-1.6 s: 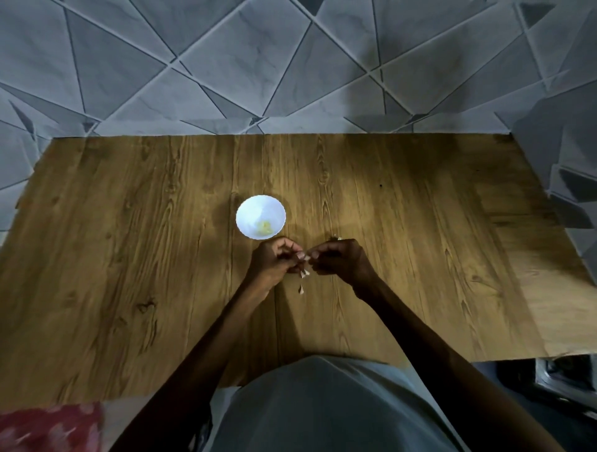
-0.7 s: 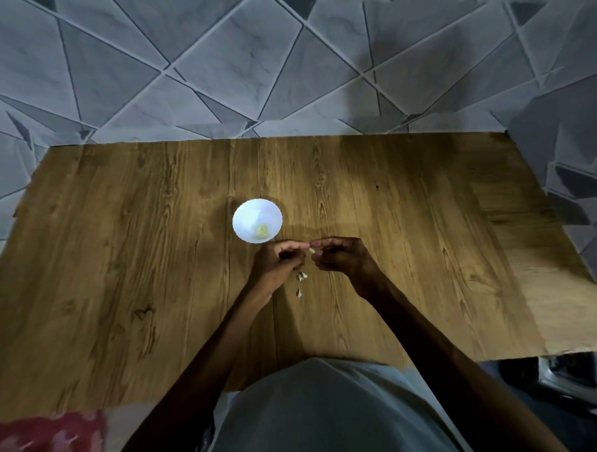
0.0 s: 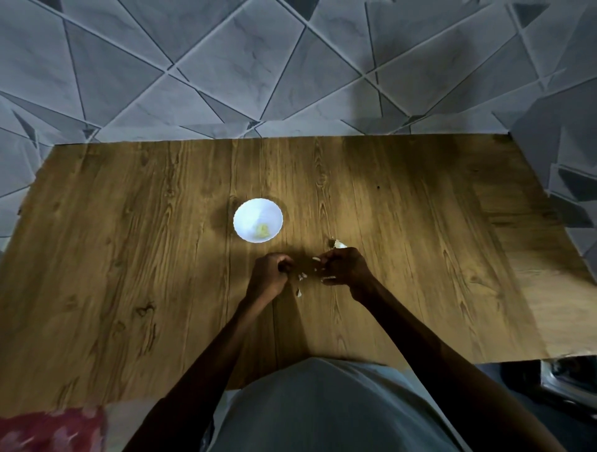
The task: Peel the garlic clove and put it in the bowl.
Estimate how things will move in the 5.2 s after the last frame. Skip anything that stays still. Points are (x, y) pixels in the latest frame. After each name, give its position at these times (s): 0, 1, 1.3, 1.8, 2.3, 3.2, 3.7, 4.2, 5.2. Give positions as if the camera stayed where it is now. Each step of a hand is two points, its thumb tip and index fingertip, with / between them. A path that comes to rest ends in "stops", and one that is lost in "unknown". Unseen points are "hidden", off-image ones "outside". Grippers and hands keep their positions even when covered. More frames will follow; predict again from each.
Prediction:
small garlic clove: (316, 259) (305, 248) (305, 248) (305, 248) (305, 248) (305, 248) (305, 248) (305, 248) hidden
bunch of garlic skins: (301, 279) hidden hidden hidden hidden (269, 286) (278, 302) (293, 322) outside
left hand: (283, 271)/(292, 260) (249, 284)/(257, 267) (252, 286)/(258, 272) (263, 286)/(271, 272) (280, 274)/(290, 274) (265, 273)/(280, 266) (272, 289)/(289, 280) (286, 314)/(298, 302) outside
right hand: (330, 258)/(322, 262) (276, 283)/(274, 280) (309, 286)/(306, 281) (299, 295)/(299, 293) (295, 280)/(297, 271) (320, 284)/(316, 280) (319, 290)/(317, 284) (301, 311)/(298, 318) outside

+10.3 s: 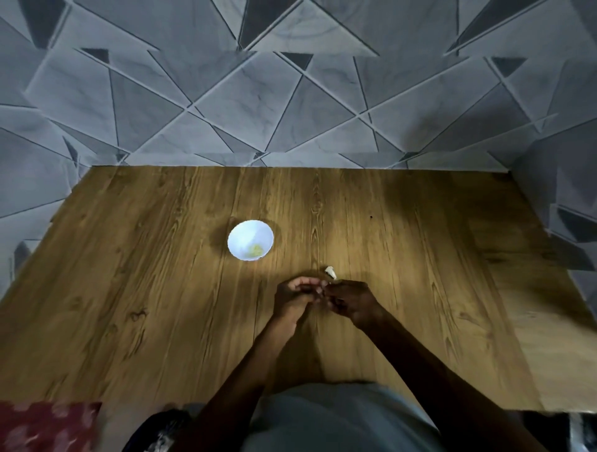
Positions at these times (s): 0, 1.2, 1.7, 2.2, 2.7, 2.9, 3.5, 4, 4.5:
small garlic clove: (320, 294) hidden hidden (314, 295) (314, 285) (311, 287) (308, 283) (310, 278) (316, 274)
left hand: (319, 297)/(321, 285) (311, 313)/(298, 280) (310, 314)/(296, 282) (308, 296)/(309, 295) (302, 297)/(307, 285) (302, 302)/(304, 292) (303, 280)/(306, 277) (309, 284)/(307, 276) (316, 274)/(304, 263)
right hand: (321, 286)/(321, 287) (327, 300)/(337, 291) (327, 295)/(337, 285) (318, 295)/(321, 297) (312, 285)/(314, 289) (316, 286)/(312, 286) (311, 286)/(310, 277) (318, 275)/(313, 273) (319, 274)/(318, 275)

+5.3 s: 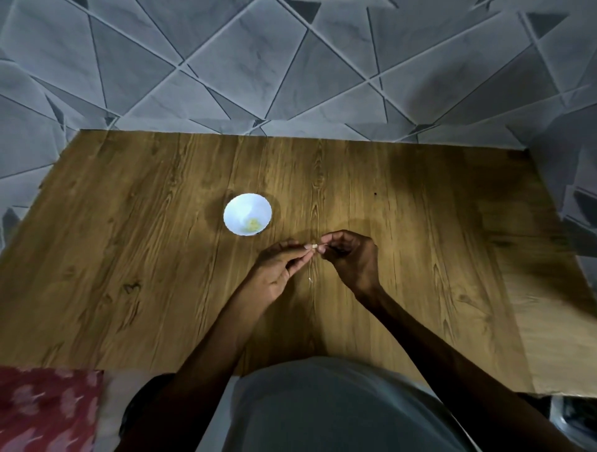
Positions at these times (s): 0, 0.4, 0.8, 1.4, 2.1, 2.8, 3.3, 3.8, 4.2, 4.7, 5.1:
small garlic clove: (314, 246) (312, 240) (316, 237) (313, 242) (312, 253) (308, 266) (312, 271) (310, 266) (308, 263) (312, 253) (310, 250)
left hand: (310, 251)/(301, 244) (312, 244)/(302, 234) (315, 239)/(309, 222) (308, 245)/(309, 234) (307, 263)/(308, 253) (299, 265)/(303, 268) (302, 263)/(306, 268) (299, 264)/(302, 262) (309, 265)/(311, 258) (304, 267)/(313, 261) (305, 259)/(307, 251)
right hand: (320, 248)/(322, 240) (318, 242)/(324, 234) (324, 239)/(320, 236) (322, 244)/(318, 239) (318, 254)/(317, 253) (312, 266)/(315, 257) (316, 265)/(321, 255) (320, 269)/(325, 254) (316, 255)/(327, 246) (319, 248)/(330, 234) (314, 253)/(315, 247)

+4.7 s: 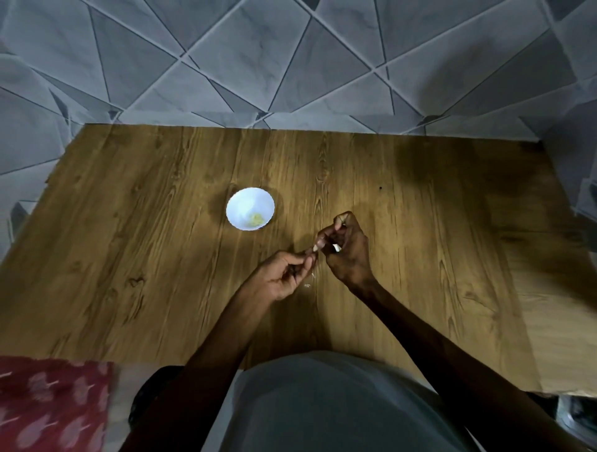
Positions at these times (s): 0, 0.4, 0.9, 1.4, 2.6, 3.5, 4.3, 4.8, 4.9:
small garlic clove: (314, 249) (312, 245) (304, 250) (309, 241) (314, 252) (285, 243) stops
left hand: (307, 263)/(315, 256) (307, 254)/(310, 246) (300, 258)/(301, 249) (306, 243)/(308, 238) (310, 261)/(311, 252) (273, 260)/(274, 259) (270, 272)/(277, 269) (264, 276)/(270, 274) (262, 278)/(268, 275)
right hand: (322, 243)/(333, 229) (316, 248)/(318, 243) (317, 257)/(311, 253) (314, 242)/(311, 240) (320, 253)/(318, 254) (294, 240)/(292, 242) (313, 250)/(312, 226) (312, 302)/(309, 290) (309, 284)/(304, 273)

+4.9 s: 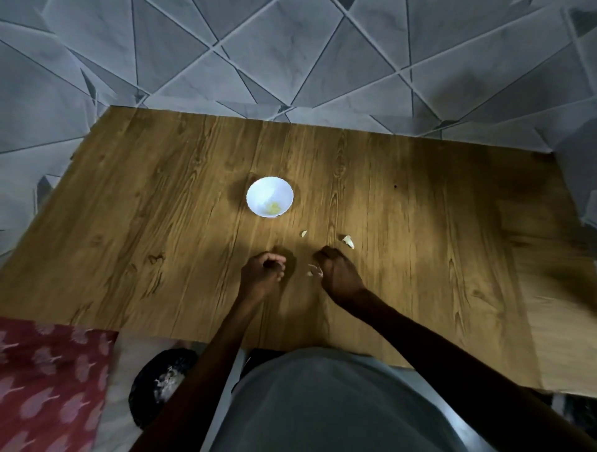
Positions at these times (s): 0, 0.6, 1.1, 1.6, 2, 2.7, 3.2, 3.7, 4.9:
bunch of garlic skins: (315, 271) (323, 274) (309, 274) (294, 274) (288, 272) (257, 272) (261, 274) (267, 276) (277, 279)
left hand: (278, 263)/(284, 261) (278, 268)/(285, 266) (283, 269)/(289, 266) (299, 265)/(303, 266) (287, 262)/(302, 258) (255, 262)/(273, 255) (262, 263)/(278, 258) (267, 266)/(283, 260) (276, 271)/(294, 264)
right hand: (323, 272)/(319, 261) (331, 271)/(327, 267) (319, 294)/(319, 281) (299, 275)/(289, 273) (316, 257)/(305, 254) (298, 283)/(297, 277) (333, 268)/(329, 269) (326, 274)/(320, 272) (345, 257)/(339, 249)

